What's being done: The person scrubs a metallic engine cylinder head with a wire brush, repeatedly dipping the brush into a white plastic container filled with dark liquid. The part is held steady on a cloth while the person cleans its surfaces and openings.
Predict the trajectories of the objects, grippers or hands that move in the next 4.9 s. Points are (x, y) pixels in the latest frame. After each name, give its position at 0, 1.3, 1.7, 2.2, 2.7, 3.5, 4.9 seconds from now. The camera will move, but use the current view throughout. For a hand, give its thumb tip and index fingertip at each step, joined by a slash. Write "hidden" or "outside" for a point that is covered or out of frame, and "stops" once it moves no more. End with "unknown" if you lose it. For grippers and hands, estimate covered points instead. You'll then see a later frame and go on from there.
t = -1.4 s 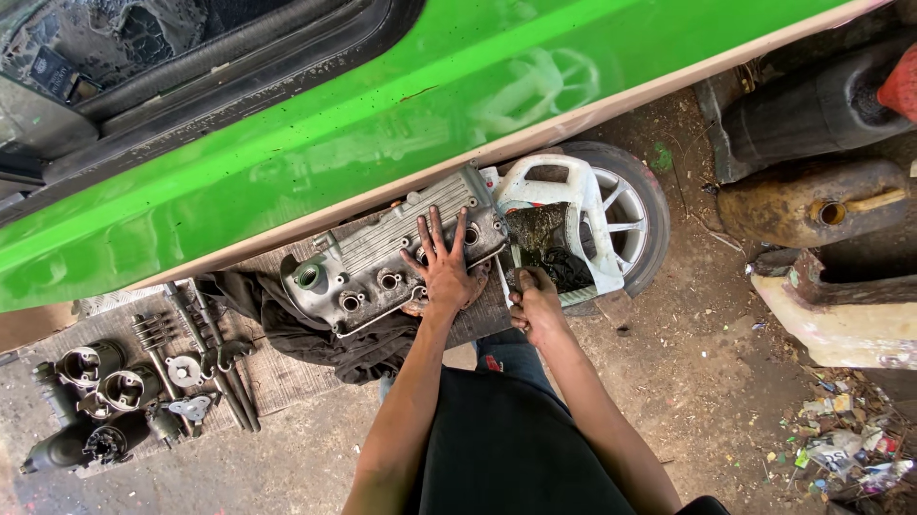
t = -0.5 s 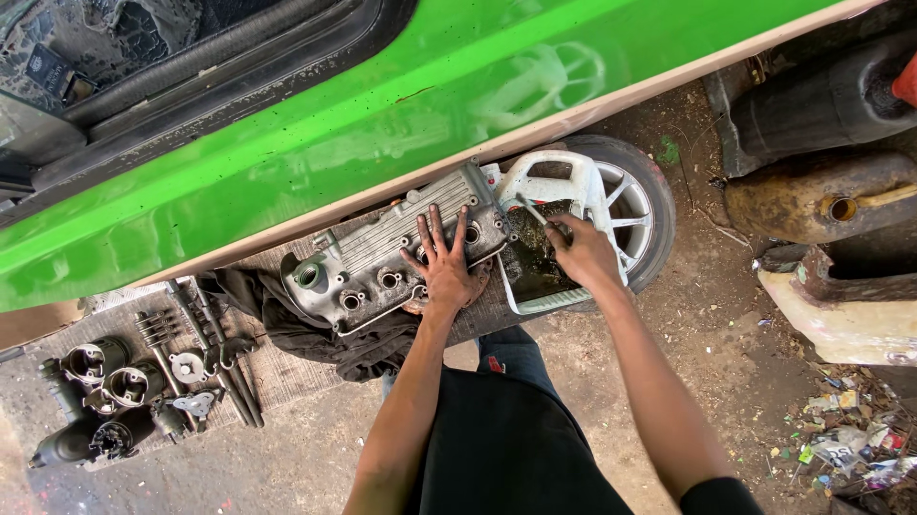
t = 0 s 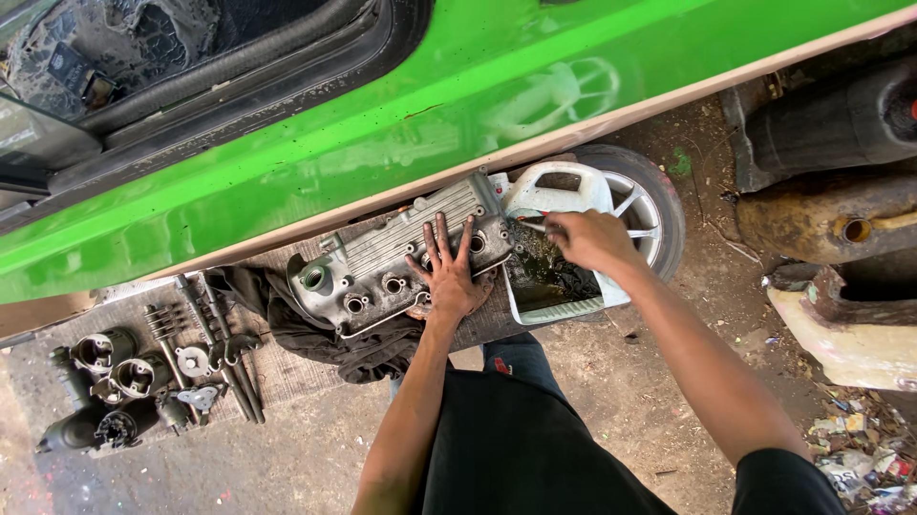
wooden-handled wire brush: (545, 227) (558, 246) (553, 253) (554, 228) (540, 243) (545, 228) (524, 238)
right hand: (557, 240)/(550, 231) (568, 257)/(561, 244) (578, 258)/(566, 259) (585, 243)/(578, 245) (563, 263)/(557, 252) (574, 238)/(559, 235) (546, 253)/(538, 245)

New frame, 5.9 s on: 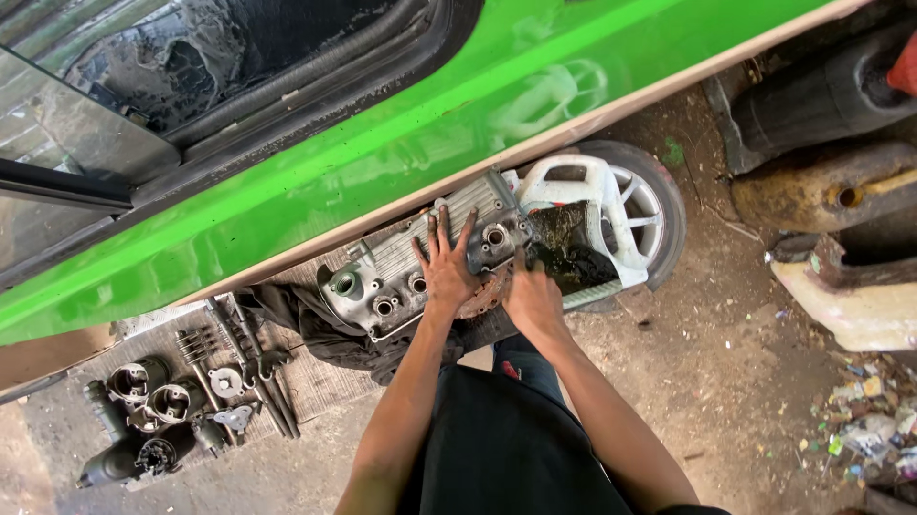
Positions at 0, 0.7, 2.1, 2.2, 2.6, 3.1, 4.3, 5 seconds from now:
wooden-handled wire brush: (520, 265) (505, 279) (482, 276) (486, 278) (489, 276) (486, 271) (491, 271) (515, 252)
left hand: (492, 282)/(471, 209) (468, 290)/(472, 210) (466, 296)/(470, 212) (469, 293)/(470, 209) (470, 291)/(470, 210) (469, 298)/(471, 213) (458, 285)/(474, 208) (471, 290)/(475, 210)
right hand: (517, 292)/(525, 249) (485, 312)/(511, 281) (467, 290)/(515, 254) (463, 294)/(506, 266) (467, 290)/(486, 268) (476, 285)/(517, 251) (482, 261)/(486, 264) (505, 237)/(508, 248)

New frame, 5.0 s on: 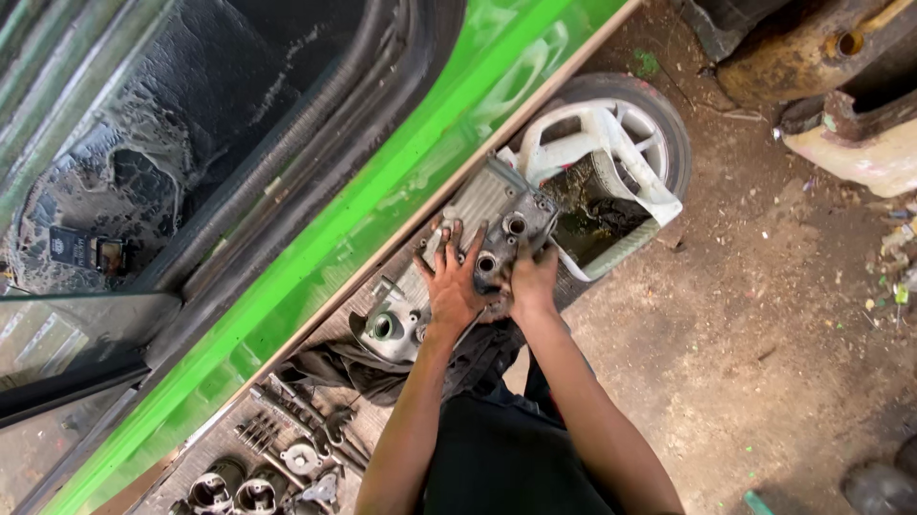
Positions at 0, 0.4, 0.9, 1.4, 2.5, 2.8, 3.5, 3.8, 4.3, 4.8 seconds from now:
wooden-handled wire brush: (533, 250) (589, 219) (604, 226) (577, 215) (601, 195) (571, 229) (538, 220) (526, 224) (532, 222) (547, 199)
left hand: (504, 303)/(480, 224) (501, 303)/(477, 222) (493, 300)/(468, 230) (497, 285)/(467, 231) (497, 286)/(466, 232) (507, 287)/(465, 236) (503, 289)/(467, 229) (503, 290)/(468, 229) (498, 292)/(468, 230) (503, 290)/(463, 243)
right hand: (518, 239)/(524, 248) (580, 219)/(574, 209) (610, 237)/(609, 230) (598, 216)/(592, 208) (609, 205)/(605, 195) (583, 246)/(575, 229) (515, 223)/(532, 223) (513, 239)/(516, 234) (521, 224)/(525, 228) (549, 198)/(552, 194)

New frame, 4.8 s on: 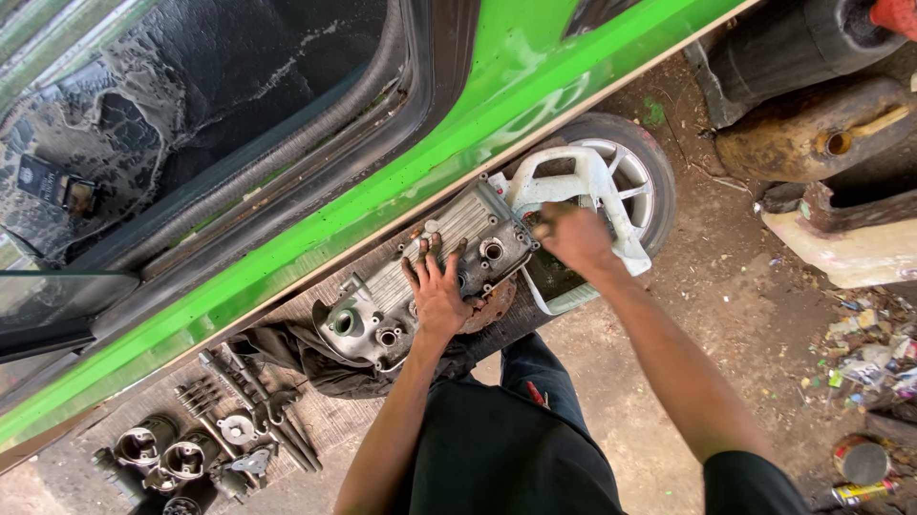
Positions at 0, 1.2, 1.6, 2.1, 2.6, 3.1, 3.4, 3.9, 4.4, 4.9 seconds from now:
wooden-handled wire brush: (542, 226) (550, 233) (549, 238) (578, 232) (551, 281) (533, 253) (518, 253) (523, 249) (508, 238) (516, 228)
left hand: (482, 305)/(452, 252) (480, 303)/(453, 245) (478, 302)/(450, 247) (480, 302)/(454, 241) (474, 304)/(449, 244) (463, 316)/(459, 243) stops
right hand: (544, 226)/(548, 222) (524, 242)/(531, 251) (531, 236)/(534, 242) (551, 231)/(549, 235) (532, 260)/(531, 263) (508, 258)/(515, 275) (499, 257)/(507, 251) (505, 250)/(510, 263) (497, 252)/(508, 262) (506, 244)/(522, 246)

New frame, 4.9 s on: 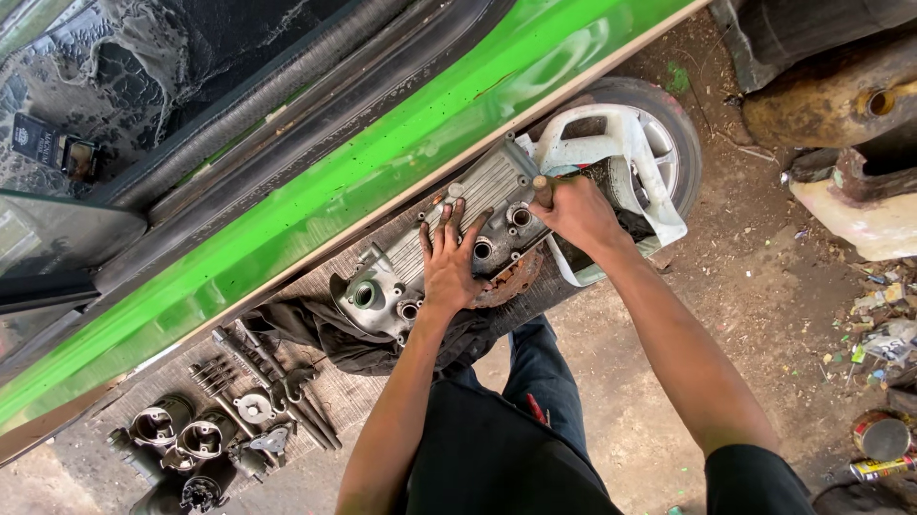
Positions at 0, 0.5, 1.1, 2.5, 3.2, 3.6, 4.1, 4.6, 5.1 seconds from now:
wooden-handled wire brush: (543, 195) (569, 195) (569, 209) (560, 260) (568, 219) (576, 202) (560, 246) (565, 247) (564, 191)
right hand: (532, 212)/(549, 214) (545, 202)/(551, 206) (548, 213)/(550, 217) (540, 241)/(530, 246) (539, 207)/(533, 219) (537, 194)/(529, 206) (537, 225)/(533, 232) (535, 224)/(531, 230) (535, 192)/(528, 191)

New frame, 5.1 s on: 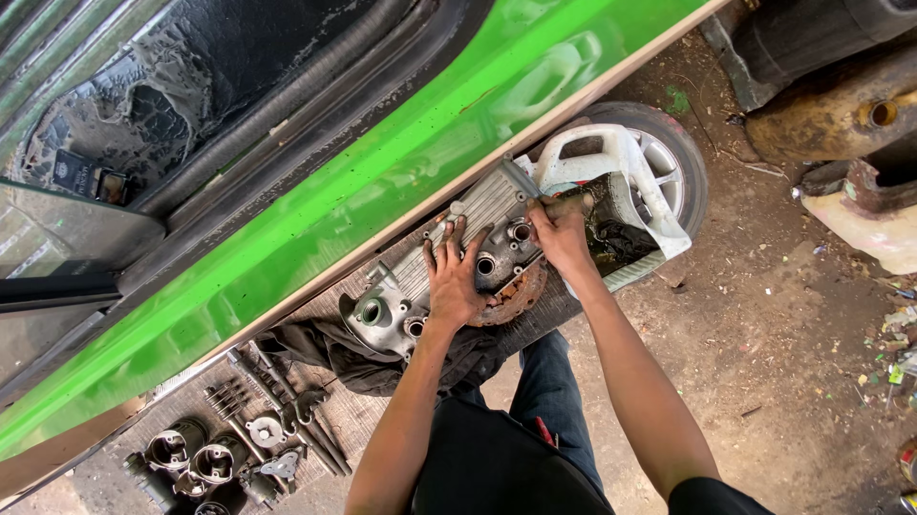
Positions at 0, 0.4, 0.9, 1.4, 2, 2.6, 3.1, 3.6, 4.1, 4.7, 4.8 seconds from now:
wooden-handled wire brush: (563, 207) (557, 206) (573, 222) (584, 236) (576, 244) (569, 226) (578, 232) (585, 240) (545, 290) (537, 304) (528, 310)
right hand: (535, 209)/(528, 209) (530, 212)/(527, 225) (542, 220)/(538, 236) (556, 222)/(547, 241) (542, 221)/(528, 232) (535, 215)/(525, 233) (550, 228)/(542, 244) (552, 220)/(540, 233) (531, 259)/(533, 261) (521, 278)/(518, 284) (505, 284)/(505, 289)

